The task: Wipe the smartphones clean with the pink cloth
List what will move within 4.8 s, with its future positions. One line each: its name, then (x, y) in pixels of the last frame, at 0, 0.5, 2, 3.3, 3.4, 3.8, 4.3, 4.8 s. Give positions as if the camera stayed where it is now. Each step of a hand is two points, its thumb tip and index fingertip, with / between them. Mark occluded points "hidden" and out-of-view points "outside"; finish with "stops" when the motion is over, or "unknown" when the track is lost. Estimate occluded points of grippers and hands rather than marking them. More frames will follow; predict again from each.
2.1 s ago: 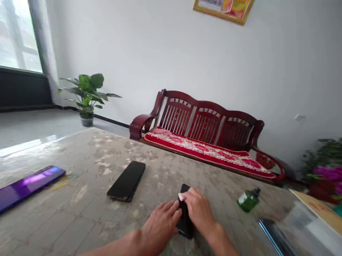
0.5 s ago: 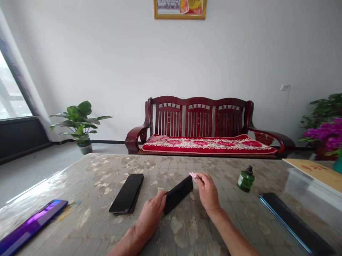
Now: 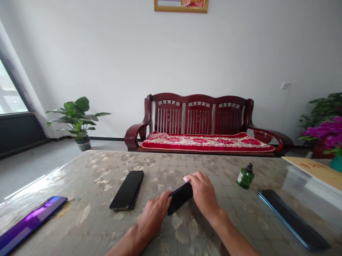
black smartphone: (180, 198) (180, 196) (182, 195) (184, 191) (185, 189) (180, 200) (181, 198) (181, 195)
small pink cloth: (186, 178) (175, 193) (192, 181) (200, 174) (198, 171) (175, 188) (183, 181) (185, 178)
left hand: (168, 198)/(173, 195) (171, 204)/(175, 199) (170, 200)/(173, 198) (170, 198)/(171, 198) (171, 199)/(171, 200) (178, 202)/(178, 201) (175, 192)/(176, 196) (174, 191)/(174, 195)
right hand: (191, 180)/(186, 180) (179, 193)/(175, 195) (194, 184)/(189, 183) (203, 174)/(200, 173) (201, 173)/(198, 170) (181, 189)/(174, 188) (189, 183)/(182, 178) (193, 180)/(184, 174)

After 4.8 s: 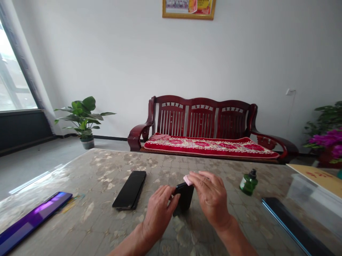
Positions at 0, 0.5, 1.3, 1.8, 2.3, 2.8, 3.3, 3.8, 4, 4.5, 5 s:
small pink cloth: (188, 180) (188, 179) (191, 176) (192, 179) (180, 191) (191, 189) (185, 189) (179, 193) (194, 184) (189, 186) (189, 186)
left hand: (177, 193)/(176, 197) (176, 192)/(176, 197) (174, 192)/(174, 195) (175, 195)/(176, 195) (179, 198)/(178, 199) (173, 200)/(174, 201) (173, 200)/(174, 201) (174, 201)/(174, 202) (172, 199)/(173, 200) stops
right hand: (196, 183)/(187, 177) (197, 182)/(188, 177) (192, 181)/(190, 175) (191, 183)/(190, 180) (182, 193)/(179, 193) (196, 191)/(190, 189) (189, 192)/(184, 189) (183, 196)/(177, 192) (197, 187)/(191, 184) (193, 189)/(188, 185) (192, 189)/(187, 185)

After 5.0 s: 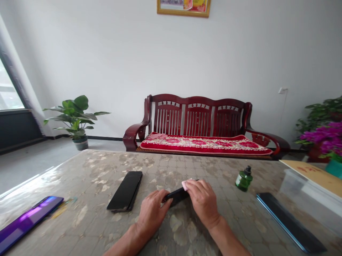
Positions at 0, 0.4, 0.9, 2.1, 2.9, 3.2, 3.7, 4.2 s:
black smartphone: (180, 196) (182, 192) (183, 189) (172, 192) (180, 205) (183, 212) stops
small pink cloth: (185, 185) (199, 179) (200, 175) (183, 179) (188, 181) (193, 183) (185, 191) (185, 191)
left hand: (169, 199)/(169, 200) (168, 198)/(169, 199) (169, 198)/(169, 199) (168, 191)/(165, 198) (173, 208)/(181, 204) (177, 217)/(186, 214) (180, 220)/(189, 217) (182, 221)/(189, 216)
right hand: (189, 187)/(183, 184) (200, 181)/(197, 179) (199, 177)/(199, 176) (189, 186)/(181, 176) (191, 179)/(187, 176) (194, 180)/(191, 179) (186, 188)/(183, 187) (187, 188)/(184, 187)

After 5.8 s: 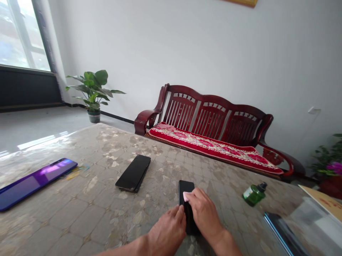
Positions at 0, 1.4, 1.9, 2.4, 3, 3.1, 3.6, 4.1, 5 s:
small pink cloth: (186, 196) (182, 186) (185, 183) (188, 181) (190, 183) (189, 191) (184, 185) (187, 184) (188, 206)
left hand: (183, 230)/(185, 219) (184, 229)/(186, 216) (177, 221)/(186, 210) (177, 221)/(185, 211) (178, 224)/(186, 212) (177, 222)/(186, 212) (177, 223)/(185, 212) (178, 224)/(185, 215) (174, 194)/(184, 191)
right hand: (191, 197)/(185, 202) (186, 186)/(180, 190) (189, 183)/(185, 190) (191, 181)/(187, 187) (193, 184)/(188, 188) (193, 191)/(187, 196) (188, 186)/(183, 191) (190, 184)/(186, 190) (191, 206)/(186, 211)

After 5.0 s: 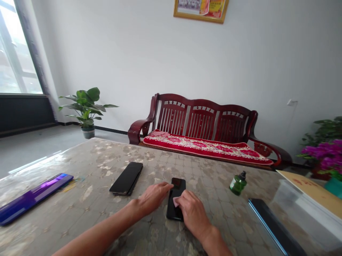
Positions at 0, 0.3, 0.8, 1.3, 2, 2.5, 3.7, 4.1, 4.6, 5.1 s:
black smartphone: (176, 199) (176, 198) (177, 201) (177, 187) (175, 194) stops
small pink cloth: (176, 201) (176, 201) (178, 199) (186, 191) (176, 191) (177, 179) (180, 175) (177, 175) (173, 187) (171, 185)
left hand: (164, 193)/(174, 189) (166, 191)/(182, 185) (168, 195)/(182, 187) (171, 200)/(166, 189) (171, 217)/(172, 210) (170, 211)/(175, 201) (167, 209)/(175, 201) (167, 209)/(174, 202) stops
right hand: (179, 201)/(175, 206) (179, 201)/(176, 207) (181, 199)/(177, 202) (189, 191)/(184, 194) (181, 192)/(175, 196) (180, 178)/(177, 183) (183, 176)/(179, 181) (181, 176)/(177, 179) (177, 185)/(174, 191) (175, 185)/(170, 189)

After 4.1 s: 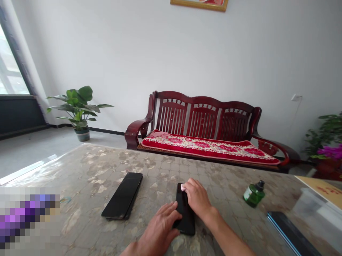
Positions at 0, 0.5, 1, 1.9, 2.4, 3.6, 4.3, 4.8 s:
black smartphone: (185, 208) (183, 209) (183, 209) (185, 208) (185, 207) (171, 244) (186, 219) (275, 224)
small pink cloth: (183, 187) (180, 204) (177, 202) (201, 193) (207, 197) stops
left hand: (174, 233)/(182, 223) (172, 232)/(180, 222) (174, 231)/(180, 222) (176, 228)/(180, 214) (179, 228)/(180, 205) (176, 235)/(180, 226) (169, 197)/(180, 211) (173, 209)/(179, 209)
right hand: (187, 188)/(183, 192) (185, 201)/(181, 208) (182, 201)/(177, 206) (205, 196)/(198, 197) (200, 211)/(192, 211) (191, 234)/(175, 206) (191, 241)/(189, 209) (278, 242)/(283, 222)

